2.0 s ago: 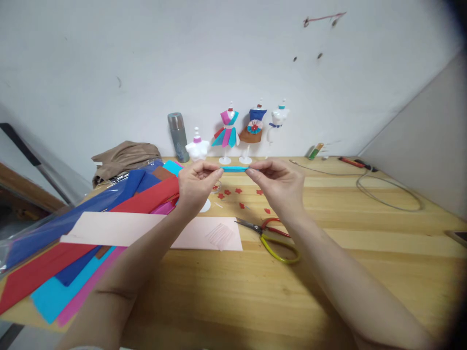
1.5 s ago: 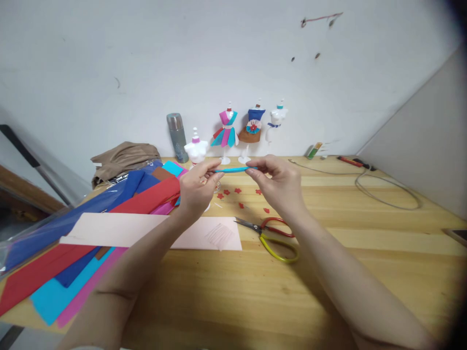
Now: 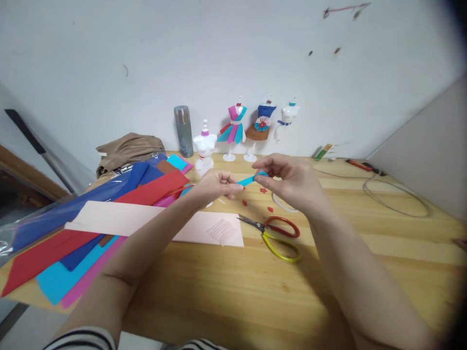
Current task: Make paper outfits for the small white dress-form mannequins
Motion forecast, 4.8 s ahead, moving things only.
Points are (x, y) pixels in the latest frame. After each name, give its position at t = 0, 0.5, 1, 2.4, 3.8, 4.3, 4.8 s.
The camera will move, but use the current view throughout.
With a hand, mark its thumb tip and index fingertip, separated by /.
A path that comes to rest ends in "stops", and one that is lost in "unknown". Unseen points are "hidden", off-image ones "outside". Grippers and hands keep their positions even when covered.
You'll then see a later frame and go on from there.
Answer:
turquoise pleated paper piece: (250, 181) (247, 167) (233, 171) (220, 220) (190, 308) (189, 307) (188, 302)
left hand: (247, 190)/(237, 188) (258, 191)/(255, 178) (250, 173)/(243, 178) (224, 222)/(222, 226) (177, 190)/(177, 192) (178, 195)/(177, 197) (181, 189)/(180, 190)
right hand: (255, 175)/(254, 170) (261, 165)/(263, 154) (246, 173)/(248, 165) (230, 219)/(240, 221) (199, 295)/(207, 298) (200, 293)/(204, 295) (200, 290)/(204, 291)

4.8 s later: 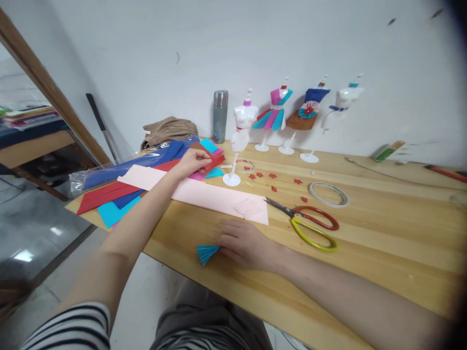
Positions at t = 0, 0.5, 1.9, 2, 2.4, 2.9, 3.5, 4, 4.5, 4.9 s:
turquoise pleated paper piece: (208, 253) (225, 242) stops
red pleated paper piece: (215, 160) (244, 198) (248, 186) (246, 184) (247, 183) (245, 185) (246, 188) (256, 200) (263, 193) (261, 196)
left hand: (212, 161)/(210, 163) (243, 198)/(239, 200) (245, 190)/(248, 180) (245, 190)/(249, 178) (241, 189)/(248, 174) (242, 175)/(243, 179) (243, 185)/(245, 185) (252, 199)/(254, 201) (249, 209)/(252, 190) (255, 206)/(255, 194)
right hand: (219, 246)/(223, 250) (238, 228)/(245, 228) (251, 193)/(251, 181) (254, 192)/(254, 177) (253, 191)/(259, 179) (253, 185)/(259, 190) (253, 192)/(262, 201) (264, 206)/(265, 200) (269, 202)/(274, 197) (266, 207)/(269, 201)

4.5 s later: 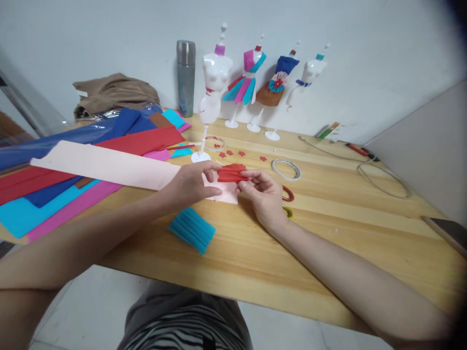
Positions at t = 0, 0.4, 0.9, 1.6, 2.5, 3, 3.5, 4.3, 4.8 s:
left hand: (218, 191)/(221, 171) (224, 187)/(224, 175) (220, 181)/(221, 174) (222, 189)/(220, 183) (218, 187)/(221, 183) (220, 185)/(220, 186) (222, 182)/(219, 181) (218, 181)/(219, 178) (215, 177)/(218, 180)
right hand: (239, 182)/(243, 176) (235, 188)/(239, 181) (235, 188)/(241, 174) (235, 186)/(240, 185) (235, 186)/(238, 185) (235, 185)/(239, 183) (235, 185)/(240, 185) (233, 184)/(237, 181) (234, 182)/(234, 181)

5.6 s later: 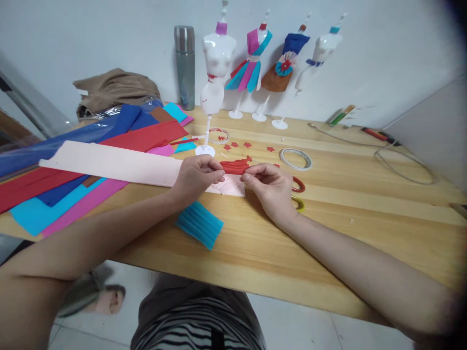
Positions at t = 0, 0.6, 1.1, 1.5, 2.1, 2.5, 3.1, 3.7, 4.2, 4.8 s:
red pleated paper piece: (235, 166) (233, 166) (233, 166) (232, 166) (235, 170) (234, 168) (234, 170) (241, 180) (241, 180) (235, 170)
left hand: (224, 173)/(221, 173) (219, 172)/(225, 169) (217, 171)/(222, 172) (217, 172)/(221, 173) (219, 172)/(222, 175) (222, 173)/(224, 176) (225, 177)/(226, 177) (228, 182)/(229, 185) (229, 183)/(231, 187) (222, 174)/(224, 176)
right hand: (241, 175)/(246, 174) (240, 175)/(241, 169) (241, 174)/(240, 169) (241, 174)/(241, 173) (238, 178)/(240, 174) (241, 175)/(245, 172) (241, 176)/(244, 175) (232, 184)/(236, 180) (234, 184)/(239, 185) (240, 180)/(244, 170)

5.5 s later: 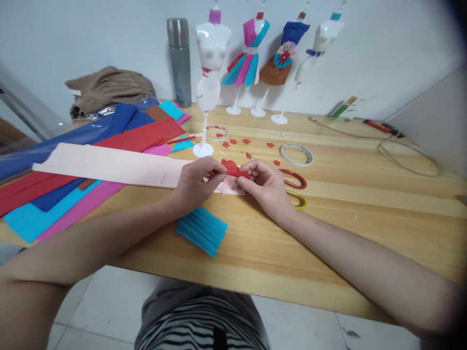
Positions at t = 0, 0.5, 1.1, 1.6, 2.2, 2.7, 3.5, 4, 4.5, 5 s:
left hand: (222, 174)/(224, 179) (225, 177)/(226, 177) (225, 177)/(224, 172) (225, 175)/(224, 174) (225, 176)/(224, 175) (222, 173)/(221, 174) (220, 174)/(220, 176) (222, 174)/(222, 176) (219, 172)/(226, 169) (217, 172)/(223, 173)

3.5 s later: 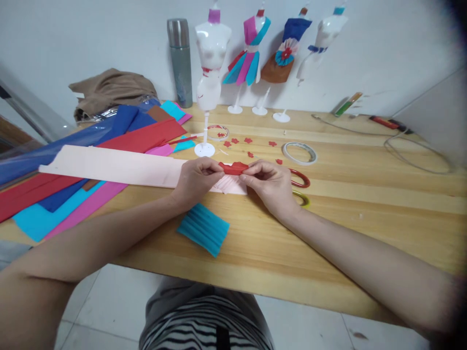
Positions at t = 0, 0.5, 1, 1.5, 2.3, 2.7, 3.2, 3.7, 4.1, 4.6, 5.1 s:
red pleated paper piece: (233, 168) (234, 169) (234, 168) (233, 169) (234, 173) (235, 174) (230, 173) (229, 173) (229, 172) (222, 163) (219, 161)
scissors with red and yellow handles: (296, 188) (296, 188) (296, 188) (296, 188) (296, 188) (296, 188) (296, 188) (296, 188) (296, 188) (273, 182) (272, 184)
left hand: (222, 174)/(222, 175) (223, 174)/(223, 176) (221, 172)/(227, 169) (219, 171)/(225, 172) (222, 175)/(221, 178) (224, 178)/(228, 158) (242, 186)/(236, 174) (238, 183)/(237, 180) (235, 176)/(233, 176) (221, 162)/(221, 168) (218, 160)/(218, 162)
right hand: (239, 176)/(245, 177) (239, 175)/(244, 175) (239, 175)/(243, 173) (239, 174)/(241, 174) (239, 175)/(244, 170) (238, 177)/(241, 168) (241, 178)/(248, 171) (237, 180)/(245, 173) (236, 181)/(244, 174) (272, 182)/(272, 176) unknown

